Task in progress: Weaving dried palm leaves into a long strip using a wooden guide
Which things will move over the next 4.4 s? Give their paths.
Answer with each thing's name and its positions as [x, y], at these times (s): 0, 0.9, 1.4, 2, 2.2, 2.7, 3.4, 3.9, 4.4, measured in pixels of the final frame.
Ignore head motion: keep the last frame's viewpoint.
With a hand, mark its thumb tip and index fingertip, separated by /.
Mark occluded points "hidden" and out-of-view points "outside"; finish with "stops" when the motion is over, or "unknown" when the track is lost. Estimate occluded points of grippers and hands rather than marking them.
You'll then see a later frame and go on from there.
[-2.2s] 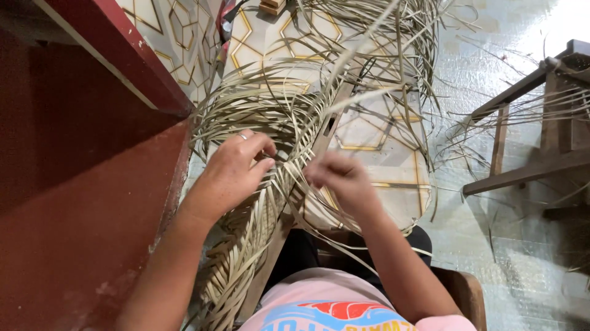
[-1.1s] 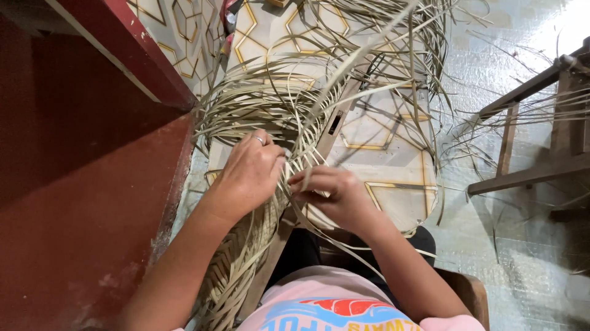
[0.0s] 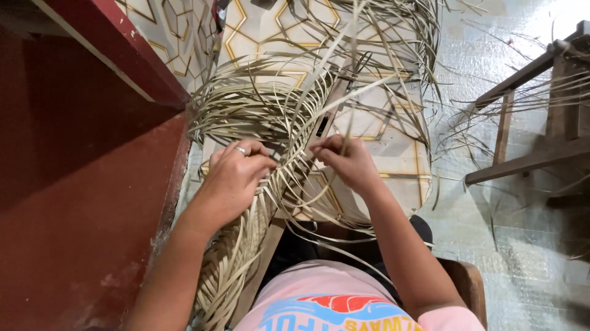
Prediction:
left hand: [266, 170]/[272, 171] [265, 175]/[270, 176] [262, 179]/[256, 182] [262, 180]/[260, 179] [260, 182]/[259, 183] [248, 188]/[253, 187] [265, 168]/[262, 173] [252, 168]/[264, 166] [253, 169]/[266, 168]
right hand: [310, 154]/[308, 147] [291, 162]/[291, 153] [293, 160]/[294, 154] [292, 161]/[295, 154] [291, 161]/[294, 155] [292, 161]/[295, 155] [287, 150]/[292, 153] [312, 126]/[311, 129] [320, 152]/[317, 145]

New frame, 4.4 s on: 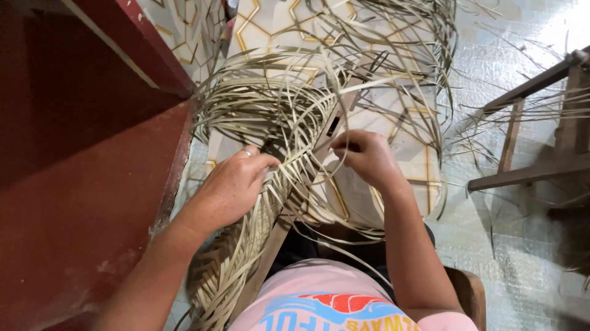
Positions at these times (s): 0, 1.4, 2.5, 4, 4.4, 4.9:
left hand: [264, 169]/[277, 169] [273, 171]/[281, 167] [278, 170]/[283, 170] [280, 170]/[275, 168] [281, 165]/[276, 169] [284, 169]/[279, 161]
right hand: [333, 154]/[330, 147] [313, 116]/[316, 118] [316, 146]/[315, 153] [293, 188]/[290, 189] [294, 182]/[299, 179] [334, 141]/[335, 126]

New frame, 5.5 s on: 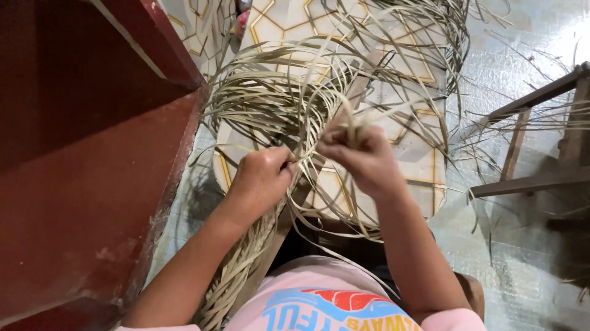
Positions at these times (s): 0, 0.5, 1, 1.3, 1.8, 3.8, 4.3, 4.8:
woven palm leaf strip with loose strands: [294, 167] [298, 170] [300, 166] [299, 161] [298, 175] [311, 188] [312, 224] [304, 196]
left hand: [293, 168]/[291, 169] [295, 162]/[294, 167] [297, 169]/[294, 169] [298, 161]/[293, 166] [298, 162]/[296, 170] [308, 184]/[311, 191] [307, 229]/[303, 233] [305, 195]/[301, 200]
right hand: [308, 154]/[312, 148] [318, 177]/[324, 171] [343, 126]/[351, 106] [319, 156]/[313, 144] [322, 221]/[332, 208] unknown

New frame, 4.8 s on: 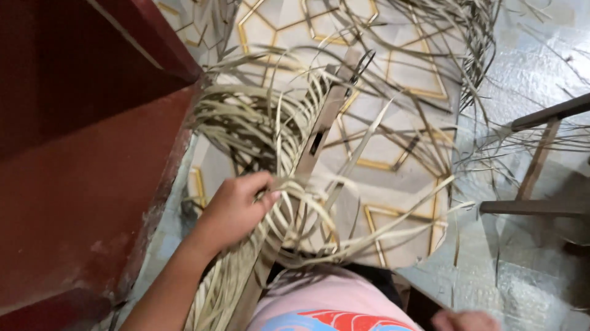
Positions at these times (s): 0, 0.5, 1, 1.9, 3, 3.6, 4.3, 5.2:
woven palm leaf strip with loose strands: [276, 198] [274, 187] [269, 188] [274, 190] [280, 185] [279, 175] [286, 177] [286, 170]
left hand: [277, 196]/[272, 202] [274, 179]/[274, 183] [268, 180]/[262, 189] [274, 180]/[273, 166] [282, 178]/[266, 191] [282, 175]/[273, 177] [284, 171]/[273, 182] [288, 176]/[281, 178]
right hand: [443, 314]/[450, 314] [316, 227]/[313, 199] [378, 221]/[394, 147] [356, 181]/[353, 170] [292, 192]/[295, 193] [295, 163]/[292, 155] [303, 169]/[305, 163] [300, 151]/[297, 137]

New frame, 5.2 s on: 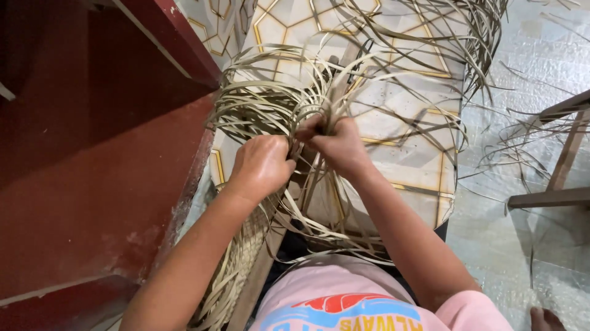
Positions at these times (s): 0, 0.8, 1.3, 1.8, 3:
left hand: [289, 167]/[283, 169] [292, 153]/[287, 155] [283, 158]/[285, 162] [284, 157]/[287, 156] [300, 150]/[290, 160]
right hand: [300, 141]/[297, 128] [294, 166]/[308, 164] [325, 133]/[329, 111] [313, 138]/[309, 130] [337, 185]/[344, 177]

